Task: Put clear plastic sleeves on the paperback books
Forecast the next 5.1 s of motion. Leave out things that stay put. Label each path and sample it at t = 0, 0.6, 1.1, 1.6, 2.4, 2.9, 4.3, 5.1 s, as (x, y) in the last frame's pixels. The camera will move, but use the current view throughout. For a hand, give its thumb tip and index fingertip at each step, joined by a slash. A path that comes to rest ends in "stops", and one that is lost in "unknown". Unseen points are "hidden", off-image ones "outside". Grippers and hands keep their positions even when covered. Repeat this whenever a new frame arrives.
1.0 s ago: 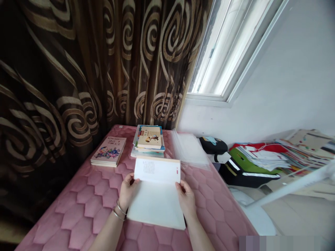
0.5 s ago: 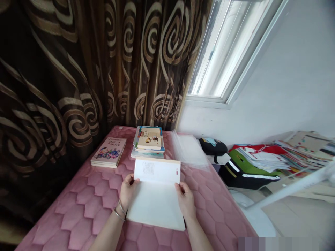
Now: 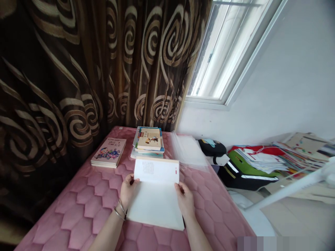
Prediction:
cream illustrated paperback book: (156, 192) (156, 190) (156, 189) (152, 217) (152, 214) (152, 212) (150, 206) (150, 207)
left hand: (140, 179)/(138, 177) (152, 218)/(156, 201) (156, 220)/(163, 212) outside (135, 190)/(132, 177) (144, 197)/(152, 189) (154, 189)/(153, 175) (135, 184)/(134, 173)
right hand: (176, 184)/(174, 184) (175, 184)/(173, 184) (175, 184)/(173, 184) (171, 199)/(174, 201) (172, 194)/(175, 182) (172, 195)/(167, 189) (151, 191)/(158, 182) (156, 185)/(165, 176)

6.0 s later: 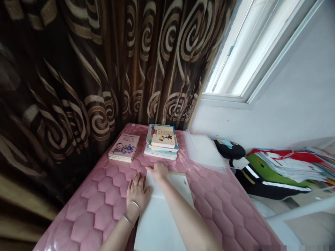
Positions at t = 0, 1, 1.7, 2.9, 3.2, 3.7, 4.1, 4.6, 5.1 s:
left hand: (147, 187)/(143, 177) (146, 187)/(142, 177) (181, 201)/(181, 190) (181, 201)/(181, 192) (171, 189)/(169, 180) (163, 183)/(164, 171) (157, 179)/(154, 166) (153, 178)/(151, 166) (153, 178)/(150, 165)
right hand: (147, 166)/(154, 167) (147, 177)/(148, 169) (181, 187)/(177, 179) (184, 179)/(184, 171) (172, 183)/(173, 175) (160, 177)/(161, 170) (173, 181)/(179, 173) (158, 179)/(163, 170) (175, 182)/(181, 175)

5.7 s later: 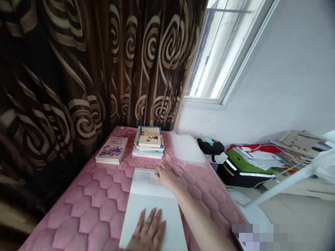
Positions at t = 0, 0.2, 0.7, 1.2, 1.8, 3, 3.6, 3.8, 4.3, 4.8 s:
cream illustrated paperback book: (153, 200) (153, 200) (155, 200) (162, 191) (165, 191) (148, 190) stops
left hand: (158, 237)/(165, 221) (159, 240)/(166, 225) (166, 240)/(166, 236) (138, 188)/(143, 190) (158, 195)/(162, 189) (154, 236)/(161, 234) (135, 192)/(136, 184) stops
right hand: (155, 174)/(156, 169) (153, 172)/(154, 170) (165, 174)/(168, 175) (189, 192)/(193, 200) (191, 193)/(194, 200) (146, 199)/(149, 182) (139, 191)/(138, 179) (137, 178)/(136, 169) (143, 176)/(147, 167) (145, 186)/(152, 174)

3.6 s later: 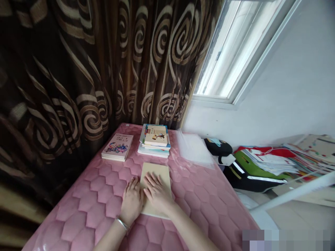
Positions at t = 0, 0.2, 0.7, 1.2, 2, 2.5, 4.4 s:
left hand: (140, 190)/(141, 182) (141, 188)/(141, 181) (141, 188)/(141, 181) (140, 188)/(141, 182) (138, 185)/(140, 188) (138, 186)/(141, 187) (141, 195)/(138, 188)
right hand: (145, 189)/(143, 177) (143, 176)/(141, 167) (148, 174)/(153, 165) (151, 185)/(157, 172) (139, 218)/(141, 195) (139, 222)/(139, 197) (156, 195)/(158, 181)

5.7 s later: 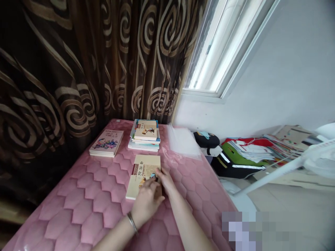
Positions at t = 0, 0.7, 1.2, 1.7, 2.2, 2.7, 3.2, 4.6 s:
cream illustrated paperback book: (145, 176) (152, 176) stops

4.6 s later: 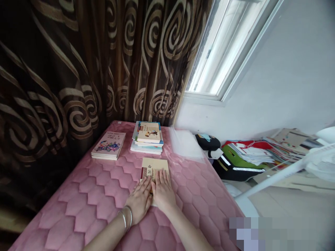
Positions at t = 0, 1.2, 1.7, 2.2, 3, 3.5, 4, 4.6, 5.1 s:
left hand: (150, 196)/(153, 181) (153, 164)/(150, 156) (153, 165)/(150, 157) (148, 196)/(151, 180) (149, 199)/(154, 190) (147, 203)/(152, 196) (138, 203)/(144, 194) (155, 205)/(158, 204) (140, 202)/(142, 198)
right hand: (154, 182)/(157, 171) (152, 180)/(155, 168) (158, 166)/(158, 159) (158, 166)/(158, 159) (163, 198)/(160, 186) (157, 203)/(154, 202) (175, 205)/(169, 202) (160, 204)/(154, 202) (176, 207)/(168, 201)

